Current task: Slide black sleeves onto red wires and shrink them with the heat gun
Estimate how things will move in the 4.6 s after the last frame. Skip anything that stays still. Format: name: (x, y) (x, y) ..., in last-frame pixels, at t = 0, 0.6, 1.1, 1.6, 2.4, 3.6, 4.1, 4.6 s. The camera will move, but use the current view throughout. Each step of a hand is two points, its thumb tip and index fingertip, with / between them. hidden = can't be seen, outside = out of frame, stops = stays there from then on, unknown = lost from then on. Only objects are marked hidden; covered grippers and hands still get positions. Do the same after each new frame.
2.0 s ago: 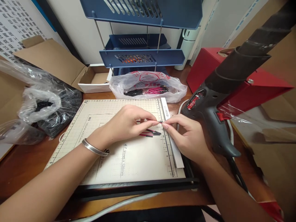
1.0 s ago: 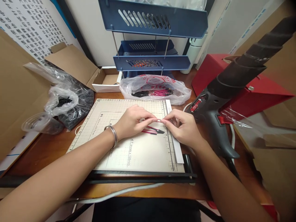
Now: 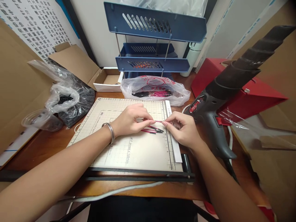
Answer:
left hand: (155, 121)/(154, 124) (154, 118)/(151, 121) (152, 116)/(149, 120) (152, 115)/(150, 119) (153, 117)/(152, 120) (155, 120)/(159, 123) stops

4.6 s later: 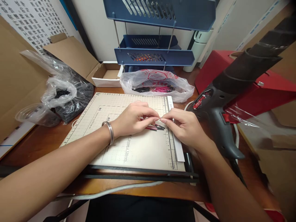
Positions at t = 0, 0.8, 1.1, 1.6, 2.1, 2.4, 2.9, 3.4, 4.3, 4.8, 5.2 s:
red wire with black sleeve: (160, 118) (157, 115) (154, 116) (153, 116) (154, 115) (155, 114) (157, 111) stops
left hand: (157, 117)/(159, 120) (150, 113)/(152, 115) (149, 111)/(148, 111) (146, 111)/(142, 114) (146, 116)/(144, 119) (148, 116)/(145, 118) (152, 112)/(152, 116) (152, 112)/(151, 116) (152, 114)/(145, 119) (153, 115)/(151, 116) (153, 117)/(158, 118)
right hand: (162, 119)/(162, 124) (167, 116)/(165, 121) (164, 116)/(161, 119) (164, 119)/(163, 120) (163, 117)/(162, 120) (163, 116)/(162, 120) (164, 114)/(162, 113) (163, 115)/(159, 117) (165, 114)/(163, 118) (166, 114)/(165, 118) (164, 115)/(163, 120)

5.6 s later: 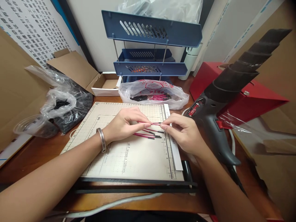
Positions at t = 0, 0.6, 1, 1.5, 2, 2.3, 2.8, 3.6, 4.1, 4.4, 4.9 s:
red wire with black sleeve: (155, 123) (148, 122) (152, 121) (152, 122) (152, 122) (152, 122) (150, 123) (154, 121) stops
red wire with black sleeve: (155, 125) (148, 123) (149, 126) (152, 124) (152, 124) (152, 123) (150, 125) (153, 124) stops
left hand: (150, 125)/(153, 127) (145, 112)/(145, 114) (146, 120)/(145, 120) (148, 123)/(146, 125) (147, 123)/(146, 125) (147, 122)/(146, 124) (145, 114)/(143, 119) (149, 120)/(150, 123) stops
right hand: (161, 124)/(160, 129) (159, 124)/(157, 125) (159, 124)/(158, 119) (160, 123)/(158, 125) (160, 123)/(157, 124) (160, 123)/(158, 124) (161, 130)/(160, 133) (161, 124)/(157, 124) (161, 124)/(158, 124) stops

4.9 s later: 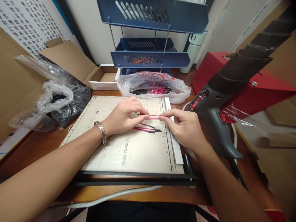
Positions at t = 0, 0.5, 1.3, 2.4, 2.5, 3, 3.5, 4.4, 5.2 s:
red wire with black sleeve: (147, 125) (147, 125) (147, 125) (147, 125) (147, 125) (147, 125) (148, 125) (153, 118) (152, 119)
left hand: (149, 115)/(149, 118) (150, 116)/(151, 119) (149, 116)/(152, 117) (146, 113)/(142, 118) (145, 110)/(141, 115) (146, 118)/(142, 119) (147, 124)/(144, 125) (152, 121)/(151, 121) (151, 120)/(152, 122)
right hand: (163, 117)/(159, 118) (164, 118)/(160, 120) (165, 117)/(162, 117) (163, 117)/(161, 119) (162, 118)/(160, 120) (162, 120)/(162, 121) (163, 118)/(161, 121) (159, 120)/(156, 122) (157, 121)/(154, 122)

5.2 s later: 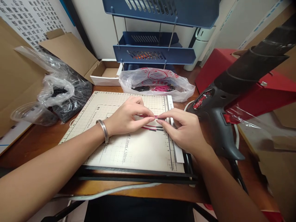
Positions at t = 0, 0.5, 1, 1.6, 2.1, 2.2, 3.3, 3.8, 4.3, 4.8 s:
left hand: (153, 119)/(154, 121) (153, 120)/(155, 122) (153, 120)/(154, 122) (154, 121)/(156, 121) (153, 120)/(158, 118) (152, 118)/(158, 118) (150, 116)/(149, 119) (150, 116)/(148, 118) (146, 112)/(143, 115) (144, 111)/(140, 114)
right hand: (159, 120)/(156, 122) (159, 121)/(156, 123) (158, 121)/(155, 123) (160, 121)/(157, 122) (164, 119)/(162, 122) (164, 119)/(163, 122) (167, 118)/(166, 120) (166, 119)/(164, 122) (163, 121)/(164, 121) (165, 119)/(163, 123)

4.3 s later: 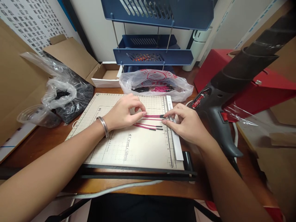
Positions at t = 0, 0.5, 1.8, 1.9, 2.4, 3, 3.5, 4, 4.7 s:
left hand: (146, 111)/(143, 114) (144, 110)/(140, 114) (151, 117)/(150, 118) (152, 118)/(151, 119) (152, 118)/(152, 119) (152, 117)/(151, 119) (152, 118)/(151, 118) (152, 117)/(152, 119) (154, 118)/(152, 121)
right hand: (163, 120)/(163, 119) (164, 118)/(163, 121) (160, 120)/(159, 113) (159, 120)/(157, 117) (161, 118)/(159, 121) (163, 118)/(160, 120) (161, 117)/(158, 119) stops

